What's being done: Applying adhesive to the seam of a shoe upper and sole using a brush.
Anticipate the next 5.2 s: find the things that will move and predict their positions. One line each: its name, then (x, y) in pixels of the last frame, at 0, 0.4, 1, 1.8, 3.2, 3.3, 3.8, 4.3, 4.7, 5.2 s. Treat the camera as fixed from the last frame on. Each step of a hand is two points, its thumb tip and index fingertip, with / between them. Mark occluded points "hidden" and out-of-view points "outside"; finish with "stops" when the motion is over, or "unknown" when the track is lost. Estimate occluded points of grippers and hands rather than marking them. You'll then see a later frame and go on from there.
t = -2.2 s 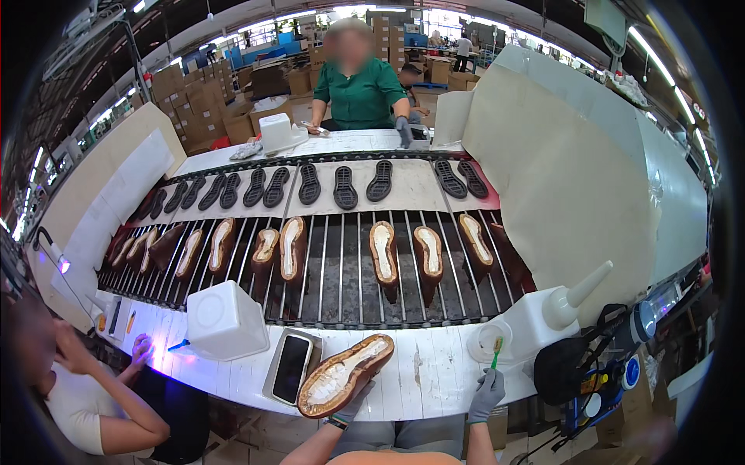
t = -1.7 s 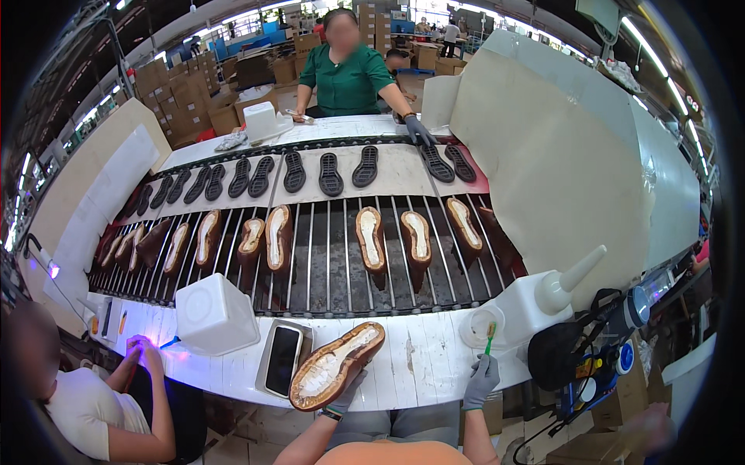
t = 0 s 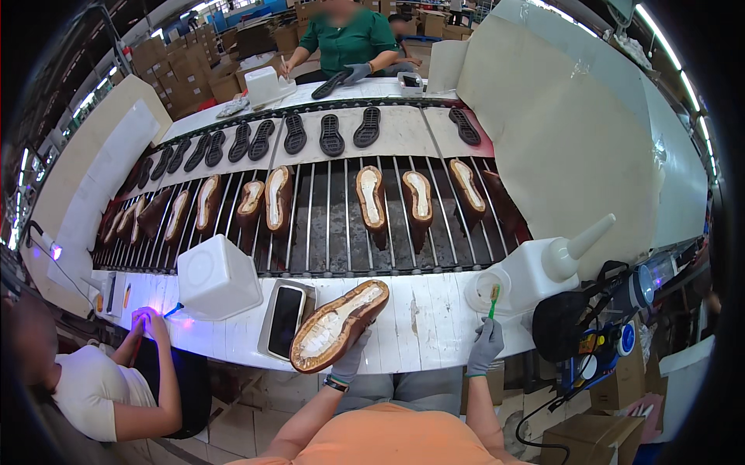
green toothbrush: (492, 303) (493, 303) (492, 304) (425, 247) (412, 320) (426, 292) (426, 281) (476, 286) (493, 297) (495, 303)
brown leather boot without sole: (339, 325) (340, 325) (340, 326) (377, 326) (388, 302) (387, 300) (385, 295) (355, 306) (353, 314) (372, 316)
left hand: (369, 334)/(348, 316) (370, 334)/(351, 314) (370, 334)/(352, 314) (389, 313)/(373, 277) (385, 282)/(377, 265) (381, 280)/(375, 262) (385, 277)/(372, 252) (353, 297)/(360, 274) (379, 330)/(364, 305) (383, 315)/(388, 289)
right hand: (489, 320)/(483, 320) (490, 320)/(482, 321) (490, 321)/(482, 322) (443, 275)/(441, 257) (440, 332)/(437, 314) (447, 310)/(445, 293) (449, 302)/(445, 283) (488, 309)/(488, 296) (501, 311)/(504, 309) (499, 325)/(499, 319)

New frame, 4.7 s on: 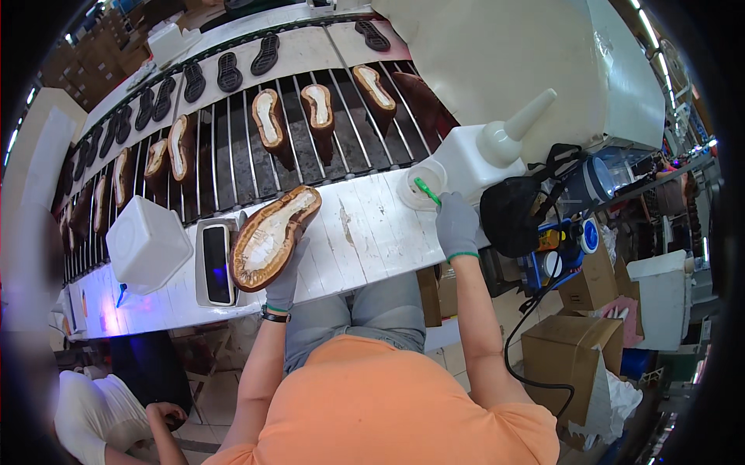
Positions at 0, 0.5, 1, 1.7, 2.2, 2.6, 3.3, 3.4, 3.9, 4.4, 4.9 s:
green toothbrush: (428, 193) (431, 198) (355, 232) (338, 235) (349, 228) (336, 218) (434, 180) (437, 196) (436, 196) (367, 207) (350, 184)
brown leather boot without sole: (274, 237) (289, 232) (313, 205) (308, 218) (328, 246) (328, 242) (270, 248) (255, 251) (257, 261) (317, 240) (320, 242)
left hand: (306, 249)/(283, 225) (298, 228)/(301, 199) (333, 200)/(306, 166) (324, 225)/(302, 170) (336, 300)/(337, 238) (332, 291)/(332, 235) (245, 238)/(265, 205) (247, 230)/(264, 210) (259, 254)/(270, 238) (282, 212)/(305, 192) (312, 234)/(306, 191)
right hand: (441, 207)/(444, 205) (440, 222)/(439, 216) (380, 250)/(370, 231) (366, 250)/(354, 226) (388, 230)/(373, 208) (384, 224)/(370, 201) (449, 200)/(450, 193) (447, 208)/(451, 204) (445, 203)/(437, 202) (396, 217)/(383, 194) (382, 196)/(374, 174)

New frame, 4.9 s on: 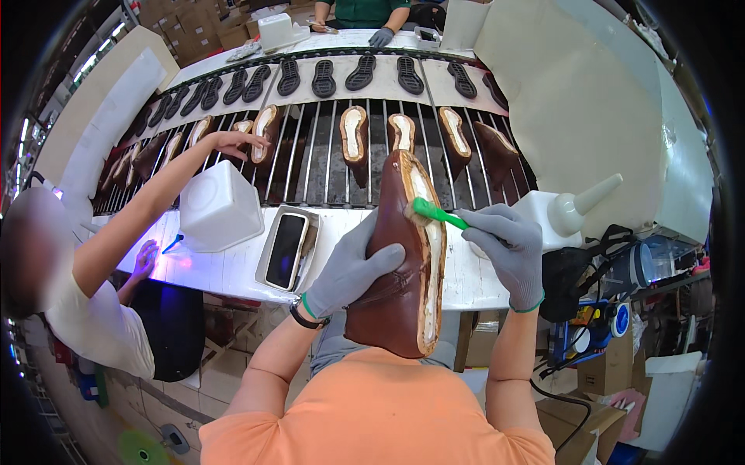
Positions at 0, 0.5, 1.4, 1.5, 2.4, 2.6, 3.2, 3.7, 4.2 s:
green toothbrush: (442, 216) (443, 189) (448, 279) (451, 283) (452, 267) (451, 268) (477, 265) (467, 284) (465, 277)
brown leather boot without sole: (403, 258) (403, 253) (401, 237) (401, 238) (403, 303) (406, 305) (392, 293) (360, 250) (347, 234)
left hand: (402, 249)/(400, 211) (408, 255)/(398, 199) (391, 202)/(401, 192) (392, 201)/(401, 193) (463, 314)/(458, 287) (457, 316)/(457, 293) (432, 302)/(445, 283) (372, 249)/(353, 221) (351, 258)/(345, 231)
right hand: (465, 234)/(465, 214) (477, 210)/(468, 189) (479, 274)/(469, 257) (479, 278)/(469, 261) (471, 268)/(457, 250) (470, 270)/(455, 251) (487, 263)/(473, 254) (464, 292)/(454, 291) (462, 285)/(451, 287)

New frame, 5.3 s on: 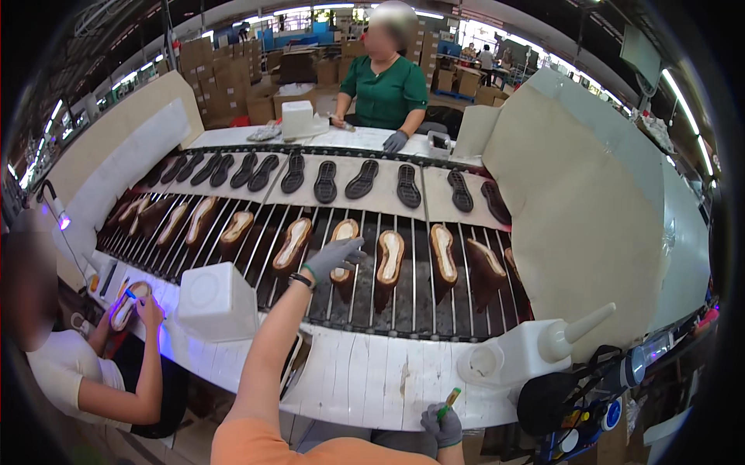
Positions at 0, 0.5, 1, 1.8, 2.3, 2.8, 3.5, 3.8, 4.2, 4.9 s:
green toothbrush: (447, 406) (445, 410) (442, 403) (488, 373) (485, 368) (439, 384) (395, 414) (408, 386) (408, 387) (406, 370)
brown leather boot without sole: (389, 260) (403, 266) (385, 260) (348, 386) (337, 403) (369, 412) (378, 416) (377, 419) (376, 417) (363, 408)
left hand: (360, 239)/(363, 246) (398, 226)/(409, 234) (369, 233)/(380, 230) (361, 397)/(349, 371) (357, 416)/(339, 385) (360, 418)/(369, 390) (381, 423)/(370, 397) (389, 420)/(367, 404) (386, 417)/(367, 402) (369, 394)/(364, 369)
right hand: (445, 411)/(434, 413) (448, 404)/(431, 417) (440, 411)/(426, 412) (490, 388)/(495, 386) (487, 383)/(489, 378) (444, 404)/(439, 396) (410, 427)/(410, 416) (419, 403)/(420, 394) (424, 399)/(426, 392) (413, 387)/(411, 386)

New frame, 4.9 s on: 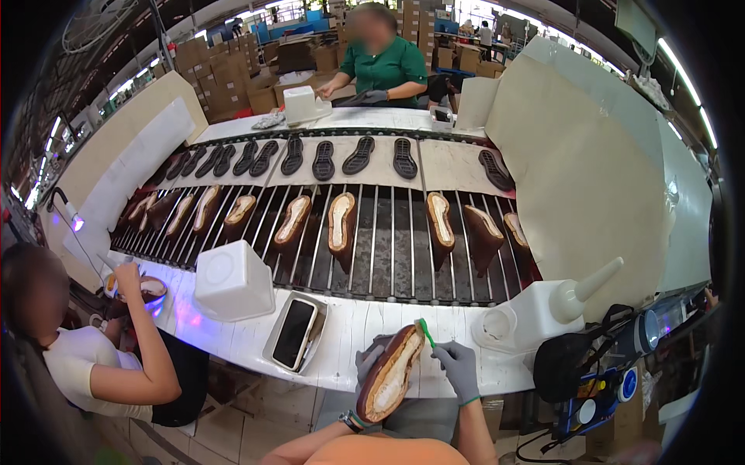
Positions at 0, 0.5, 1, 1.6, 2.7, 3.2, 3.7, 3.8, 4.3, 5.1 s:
green toothbrush: (428, 336) (426, 336) (426, 337) (429, 327) (387, 399) (398, 355) (431, 310) (430, 302) (424, 330) (494, 332)
brown leather boot without sole: (390, 373) (387, 371) (380, 371) (385, 374) (388, 383) (395, 359) (406, 339) (406, 338) (408, 338) (390, 346)
left hand: (395, 359)/(388, 336) (388, 357)/(391, 336) (396, 379)/(380, 348) (378, 368)/(388, 352) (401, 391)/(389, 354) (391, 388)/(409, 346) (384, 367)/(411, 340) (385, 365)/(411, 339) (390, 359)/(412, 334) (382, 373)/(397, 334)
right hand: (436, 352)/(434, 352) (431, 350)/(426, 351) (431, 353)/(427, 348) (438, 345)/(438, 341) (407, 408)/(405, 396) (423, 362)/(423, 348) (445, 329)/(446, 316) (448, 317)/(450, 305) (442, 333)/(442, 321) (493, 349)/(500, 337)

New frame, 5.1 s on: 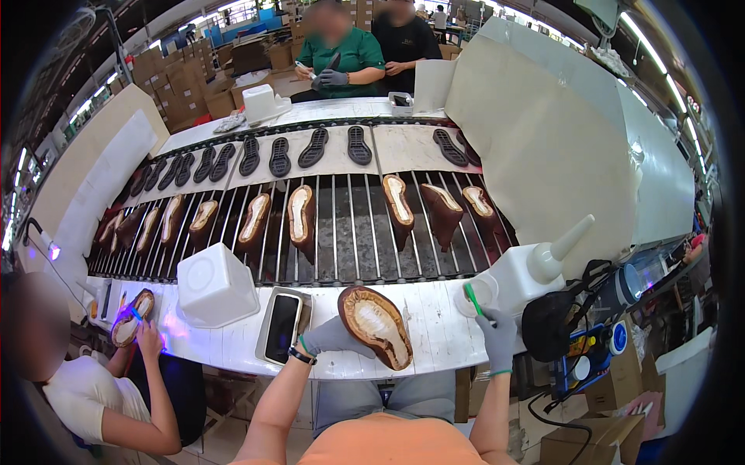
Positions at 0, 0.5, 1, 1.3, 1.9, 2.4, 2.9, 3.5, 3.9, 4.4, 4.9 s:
green toothbrush: (474, 301) (481, 308) (479, 303) (484, 301) (484, 306) (487, 300) stops
brown leather boot without sole: (375, 328) (363, 329) (347, 341) (344, 337) (348, 331) (352, 334) (349, 335) stops
left hand: (372, 355)/(380, 315) (339, 318)/(362, 314) (335, 327)/(364, 334) (329, 324)/(359, 326) (321, 320)/(354, 317) (326, 320)/(357, 317) (320, 320)/(358, 318) (321, 321)/(360, 321) (322, 321)/(360, 321) (328, 327)/(355, 320) (319, 323)/(359, 320)
right hand: (476, 317)/(481, 305) (482, 321)/(489, 319) (486, 311)/(489, 313) (484, 316)/(488, 312) (488, 313)/(481, 309) stops

